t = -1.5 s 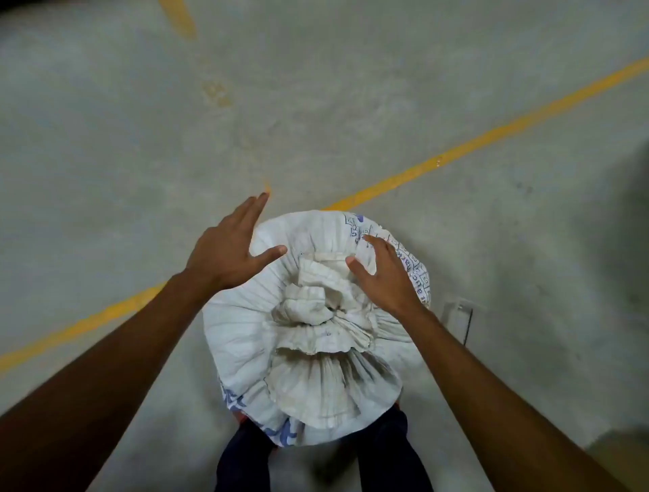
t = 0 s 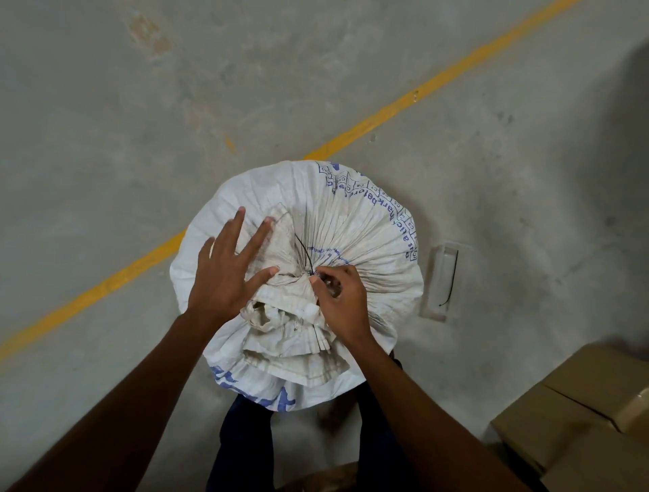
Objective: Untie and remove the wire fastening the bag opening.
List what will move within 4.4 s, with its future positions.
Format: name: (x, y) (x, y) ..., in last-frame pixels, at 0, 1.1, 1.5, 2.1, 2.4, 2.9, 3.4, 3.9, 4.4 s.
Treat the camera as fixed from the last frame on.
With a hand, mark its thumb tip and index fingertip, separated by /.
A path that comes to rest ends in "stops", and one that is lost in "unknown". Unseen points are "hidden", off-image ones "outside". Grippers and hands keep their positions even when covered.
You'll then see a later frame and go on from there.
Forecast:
thin black wire: (306, 257) (303, 273) (309, 283) (331, 294) (366, 278) (360, 259) (347, 263) (397, 241) (496, 259)
left hand: (275, 267)/(266, 221) (301, 289)/(302, 283) (308, 293)/(308, 290) (316, 289)/(317, 287) (318, 283)/(317, 283) (345, 261)/(347, 253) (345, 266)/(330, 265) (368, 257)/(366, 258) (480, 270)/(479, 274)
right hand: (313, 278)/(318, 272) (317, 296)/(314, 293) (315, 305)/(317, 304) (343, 306)/(344, 307) (362, 290)/(360, 294) (376, 265)/(376, 260) (353, 264)/(351, 261) (431, 248)/(430, 246) (491, 291)/(489, 291)

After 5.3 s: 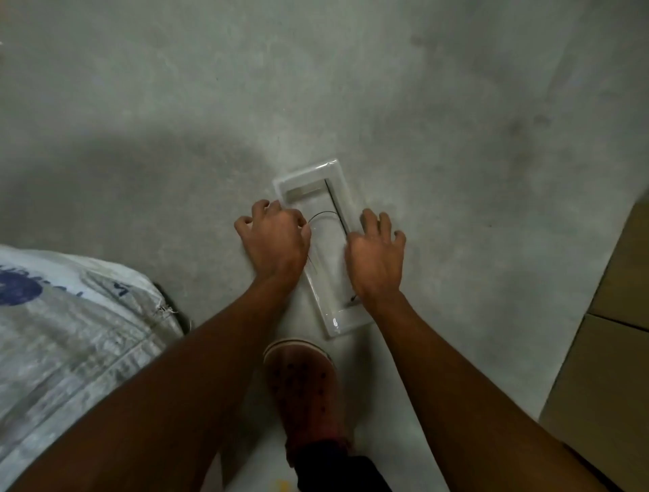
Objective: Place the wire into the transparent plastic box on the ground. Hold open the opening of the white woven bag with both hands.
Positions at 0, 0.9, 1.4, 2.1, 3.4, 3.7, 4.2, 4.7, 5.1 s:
thin black wire: (322, 213) hidden hidden hidden hidden hidden outside stops
right hand: (355, 255)/(355, 248) (91, 239)/outside unknown

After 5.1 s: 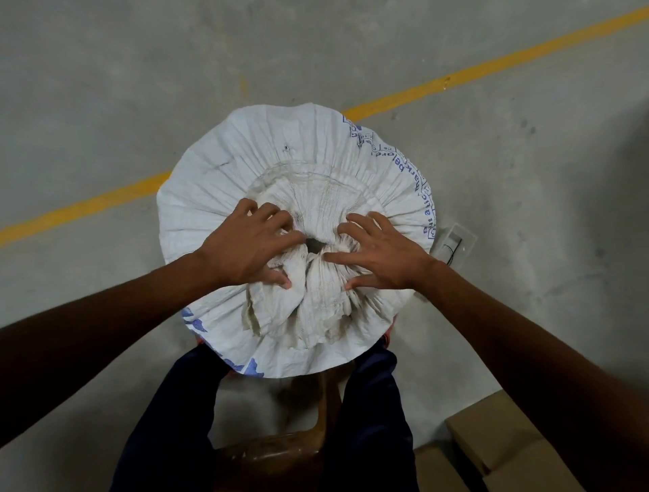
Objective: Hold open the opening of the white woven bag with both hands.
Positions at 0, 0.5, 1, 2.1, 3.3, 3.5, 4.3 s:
white woven bag with blue print: (297, 241) (297, 241) (299, 243) (300, 252) (300, 276) (302, 265) (305, 241)
left hand: (291, 284)/(292, 239) (286, 278)/(257, 258) (267, 305)/(288, 252) (257, 318)/(262, 273) (247, 371)/(273, 322) (276, 350)/(277, 308) (295, 219)/(281, 166)
right hand: (346, 287)/(330, 256) (344, 290)/(349, 262) (341, 305)/(320, 249) (353, 310)/(335, 271) (382, 330)/(330, 311) (396, 332)/(332, 312) (370, 230)/(350, 176)

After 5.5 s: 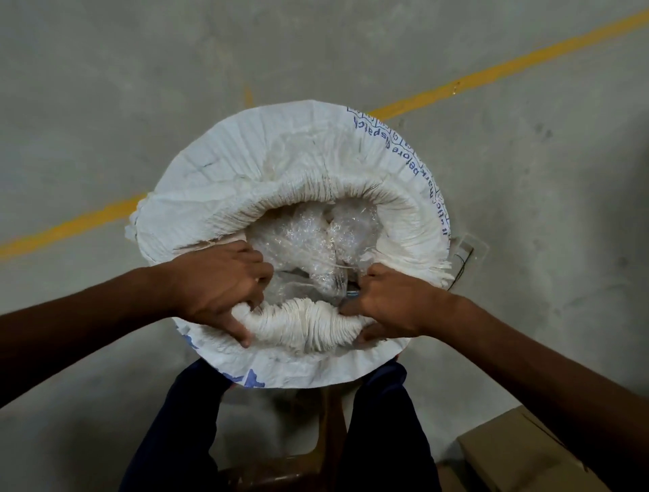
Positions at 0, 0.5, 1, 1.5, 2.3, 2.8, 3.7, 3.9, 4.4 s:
white woven bag with blue print: (296, 246) (297, 257) (298, 263) (297, 262) (294, 249) (291, 242) stops
left hand: (257, 344)/(241, 309) (265, 379)/(286, 354) (278, 391)/(277, 367) (276, 373)/(279, 345) (277, 221)/(235, 147) (276, 220)/(231, 127) (276, 231)/(238, 136) (276, 232)/(243, 137) (282, 217)/(245, 133)
right hand: (364, 338)/(345, 310) (353, 389)/(331, 354) (344, 392)/(342, 369) (337, 380)/(333, 352) (361, 220)/(360, 161) (346, 236)/(370, 134) (343, 235)/(361, 134) (343, 234)/(360, 137) (347, 209)/(362, 131)

